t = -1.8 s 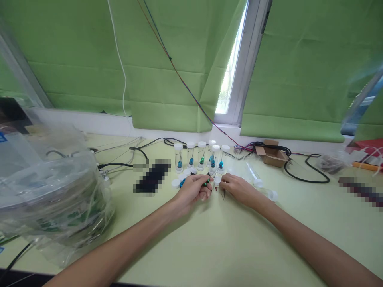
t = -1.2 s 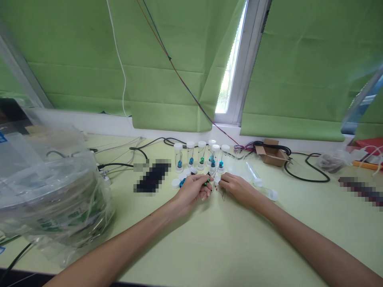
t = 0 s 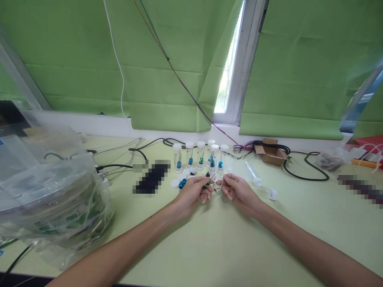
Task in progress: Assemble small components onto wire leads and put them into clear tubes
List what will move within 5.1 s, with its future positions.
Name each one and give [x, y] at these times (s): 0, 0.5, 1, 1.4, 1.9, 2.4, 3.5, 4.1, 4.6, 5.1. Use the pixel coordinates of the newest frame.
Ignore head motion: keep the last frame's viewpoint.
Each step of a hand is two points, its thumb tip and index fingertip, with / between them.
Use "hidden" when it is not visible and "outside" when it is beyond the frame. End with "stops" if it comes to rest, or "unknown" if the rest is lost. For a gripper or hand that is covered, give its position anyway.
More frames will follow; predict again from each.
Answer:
right hand: [222, 175]/[226, 180] [220, 178]/[222, 185] [218, 183]/[216, 185] [220, 184]/[217, 188] [221, 183]/[217, 188] [222, 184]/[218, 187] stops

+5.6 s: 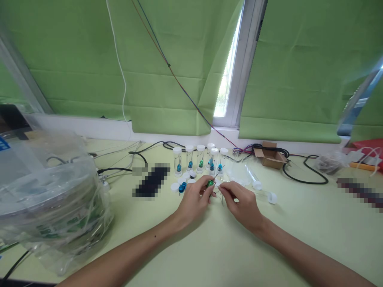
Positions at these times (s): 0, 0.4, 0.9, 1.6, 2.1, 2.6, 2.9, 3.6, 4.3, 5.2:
left hand: [214, 186]/[217, 184] [215, 186]/[217, 184] [214, 186]/[217, 183] [215, 188]/[219, 187] [218, 188]/[218, 186] [217, 186]/[221, 185] [219, 188]/[220, 184] [222, 189]/[224, 188] [223, 192]/[224, 187] [217, 185]/[216, 181]
right hand: [225, 189]/[220, 191] [224, 188]/[221, 191] [221, 186]/[221, 189] [220, 189]/[219, 198] [223, 192]/[220, 198] [224, 191]/[219, 196] [225, 189]/[221, 194] [227, 186]/[221, 189] [224, 180]/[226, 184] [228, 177]/[225, 179]

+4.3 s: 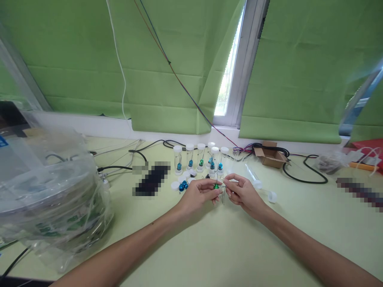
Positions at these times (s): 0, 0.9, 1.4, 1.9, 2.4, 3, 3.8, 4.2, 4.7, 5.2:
green metallic component with wire lead: [217, 187] [211, 180] [211, 180] [214, 185] [215, 187] [216, 188] [214, 186] stops
left hand: [224, 191]/[224, 186] [218, 183]/[216, 180] [217, 183]/[216, 180] [221, 189]/[221, 185] [224, 190]/[225, 186] [224, 191]/[226, 185] [221, 189]/[221, 187] [219, 189]/[219, 187] stops

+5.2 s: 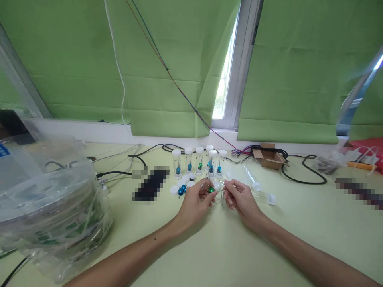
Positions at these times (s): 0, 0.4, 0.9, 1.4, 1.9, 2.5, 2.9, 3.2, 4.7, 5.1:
right hand: [226, 180]/[227, 191] [226, 181]/[223, 181] [227, 181]/[222, 180] [229, 180]/[225, 185] [229, 180]/[228, 188] [227, 182]/[225, 182] [227, 181]/[228, 188] [226, 180]/[230, 191] [229, 180]/[225, 185] [230, 179]/[227, 189]

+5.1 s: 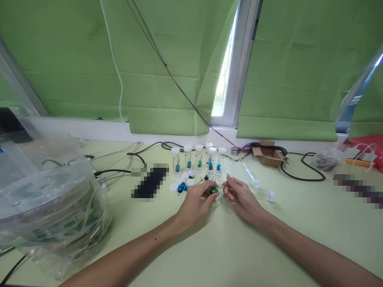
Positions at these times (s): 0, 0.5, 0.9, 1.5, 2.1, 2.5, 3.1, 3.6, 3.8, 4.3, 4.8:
green metallic component with wire lead: [214, 191] [214, 190] [212, 187] [213, 187] [209, 183] [212, 188] [213, 188] [211, 187] [213, 189] [209, 185] [212, 189]
left hand: [218, 193]/[220, 190] [219, 193]/[221, 191] [220, 188]/[218, 185] [218, 190]/[217, 187] [217, 186]/[215, 184] [218, 191]/[219, 188] [219, 190]/[218, 189] [218, 190]/[217, 188] [218, 192]/[218, 192] [218, 187]/[216, 187] [220, 191]/[220, 189]
right hand: [229, 176]/[226, 186] [226, 177]/[226, 182] [226, 178]/[225, 179] [225, 178]/[231, 191] [227, 177]/[222, 179] [228, 176]/[227, 188] [227, 176]/[224, 184] [225, 179]/[226, 191] [224, 179]/[230, 194] [227, 179]/[222, 181] [227, 177]/[226, 188]

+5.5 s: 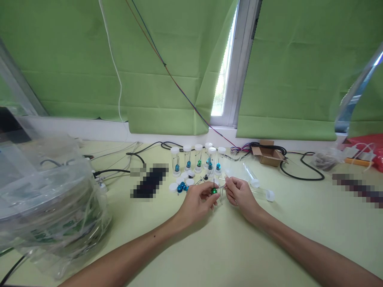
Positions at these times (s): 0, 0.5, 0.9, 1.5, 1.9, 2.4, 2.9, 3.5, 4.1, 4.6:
green metallic component with wire lead: [214, 191] [214, 190] [210, 185] [201, 173] [200, 173] [196, 171] [199, 174] [200, 176] [200, 175] [203, 175]
thin silver metal tool: [222, 187] [222, 186] [223, 182] [219, 191] [219, 195] [219, 196] hidden hidden hidden hidden
small black plastic component: hidden hidden hidden [207, 194] [207, 194] [207, 194] [207, 194] [209, 196] [211, 200] [212, 200]
left hand: [220, 194]/[221, 192] [220, 193]/[220, 190] [218, 186]/[216, 187] [207, 174]/[204, 170] [208, 173]/[206, 166] [198, 163]/[200, 168] [202, 166]/[204, 170] [205, 168]/[203, 172] [201, 167]/[202, 172] [204, 170]/[204, 172]
right hand: [226, 176]/[228, 189] [227, 174]/[228, 188] [230, 173]/[232, 186] [222, 185]/[224, 195] [223, 189]/[223, 194] [223, 185]/[222, 185] [213, 197]/[205, 192] [212, 199]/[206, 198] [213, 202]/[209, 204] [213, 202]/[211, 203]

